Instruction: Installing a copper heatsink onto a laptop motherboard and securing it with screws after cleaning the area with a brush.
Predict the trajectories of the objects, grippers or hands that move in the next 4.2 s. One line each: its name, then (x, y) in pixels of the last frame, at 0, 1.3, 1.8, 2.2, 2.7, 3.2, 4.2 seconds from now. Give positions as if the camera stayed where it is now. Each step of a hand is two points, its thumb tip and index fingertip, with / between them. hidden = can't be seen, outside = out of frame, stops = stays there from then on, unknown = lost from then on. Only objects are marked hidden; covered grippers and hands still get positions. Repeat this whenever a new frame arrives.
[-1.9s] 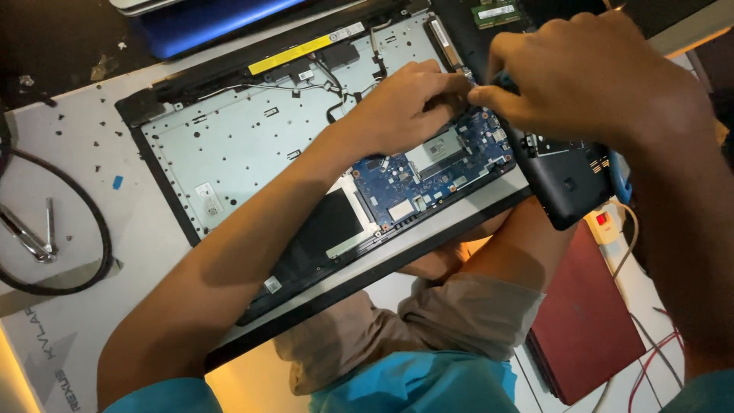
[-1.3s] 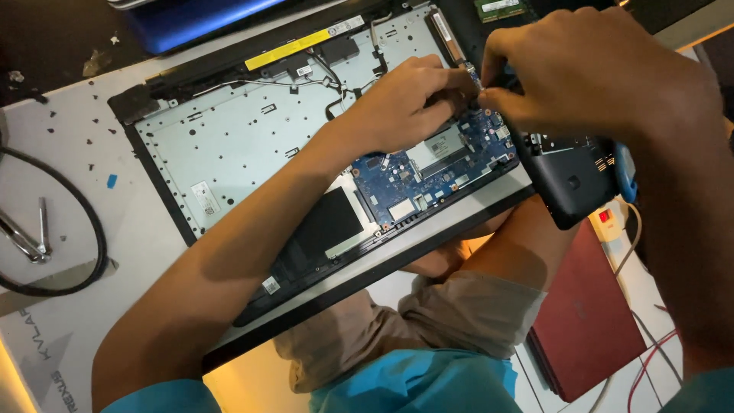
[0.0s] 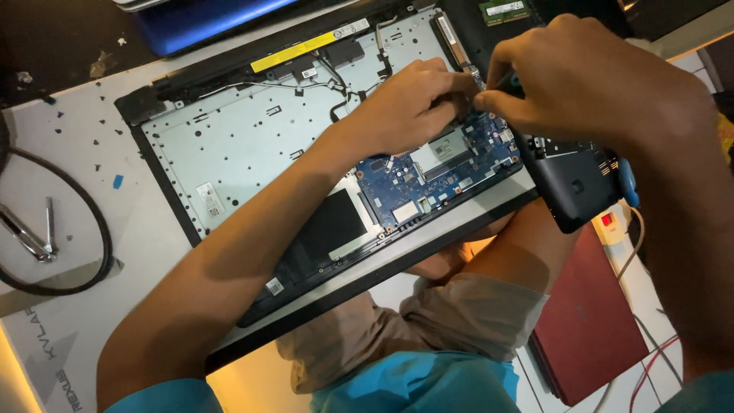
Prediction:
blue and black screwdriver: (510, 84) (513, 73) (506, 86) (494, 91) (491, 92) (451, 91) hidden
left hand: (456, 106)/(474, 105) (453, 107)/(481, 90) (413, 134)/(422, 130) (410, 135)/(416, 131) (412, 136)/(416, 132) (434, 145)/(432, 111) (440, 145)/(434, 121)
right hand: (499, 100)/(514, 77) (504, 91)/(519, 73) (472, 115)/(479, 89) (466, 116)/(474, 89) (466, 115)/(472, 86) (453, 96)/(487, 92) (435, 86)/(479, 82)

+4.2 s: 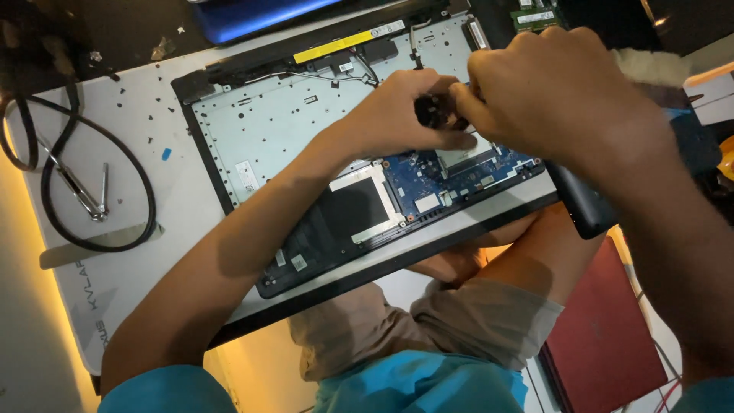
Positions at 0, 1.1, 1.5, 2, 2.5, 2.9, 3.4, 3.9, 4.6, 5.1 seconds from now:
blue and black screwdriver: hidden (480, 101) (488, 106) (483, 99) (485, 104) (477, 114) hidden hidden (556, 91) (531, 94)
left hand: (468, 143)/(463, 120) (466, 139)/(463, 127) (461, 139)/(455, 125) (463, 138)/(462, 123) (470, 141)/(453, 130) (462, 144)/(450, 125) (437, 114)/(453, 125) (426, 96)/(462, 105) (430, 91)/(436, 89) (451, 106)/(447, 97)
right hand: (466, 88)/(509, 87) (475, 114)/(487, 75) (460, 115)/(502, 85) (474, 110)/(491, 85) (482, 113)/(492, 85) (475, 127)/(481, 101) (487, 122)/(500, 107) (482, 126)/(499, 102) (517, 106)/(530, 91) (524, 95)/(527, 82)

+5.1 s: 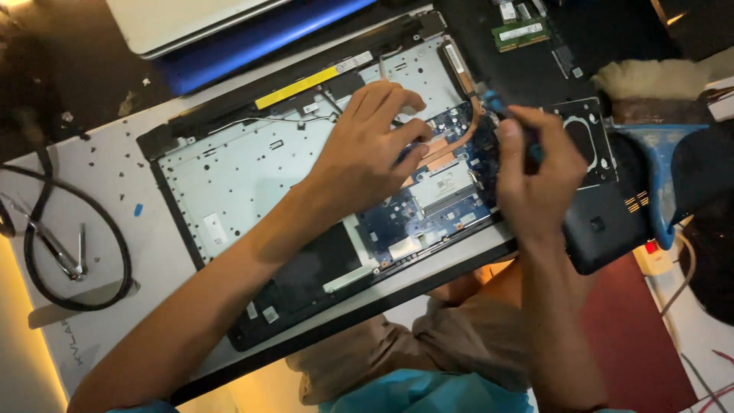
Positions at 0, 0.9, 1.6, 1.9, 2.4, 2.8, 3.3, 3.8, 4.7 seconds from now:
blue and black screwdriver: (518, 126) (514, 134) (508, 51) (476, 77) (476, 78) (509, 55) (489, 54) (409, 82) (134, 282)
left hand: (427, 145)/(422, 136) (414, 145)/(414, 127) (395, 160)/(389, 154) (391, 155)/(385, 149) (401, 157)/(391, 140) (432, 174)/(436, 124) (391, 125)/(397, 99) (380, 56)/(401, 46) (159, 272)/(139, 257)
right hand: (510, 128)/(513, 112) (500, 130)/(504, 116) (495, 52)/(499, 39) (463, 73)/(466, 60) (461, 72)/(464, 63) (506, 50)/(496, 49) (497, 51)/(482, 46) (410, 115)/(405, 50) (407, 98)/(399, 79)

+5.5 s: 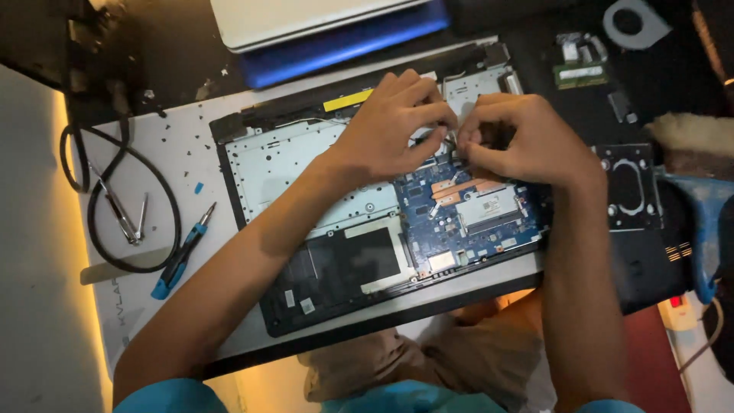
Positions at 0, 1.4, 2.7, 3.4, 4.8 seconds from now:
left hand: (441, 132)/(446, 128) (448, 153)/(447, 151) (445, 158)/(448, 155) (445, 158)/(458, 150) (438, 168)/(450, 149)
right hand: (472, 157)/(466, 151) (464, 141)/(464, 141) (462, 133)/(463, 130) (467, 139)/(461, 133) (630, 109)/(632, 93)

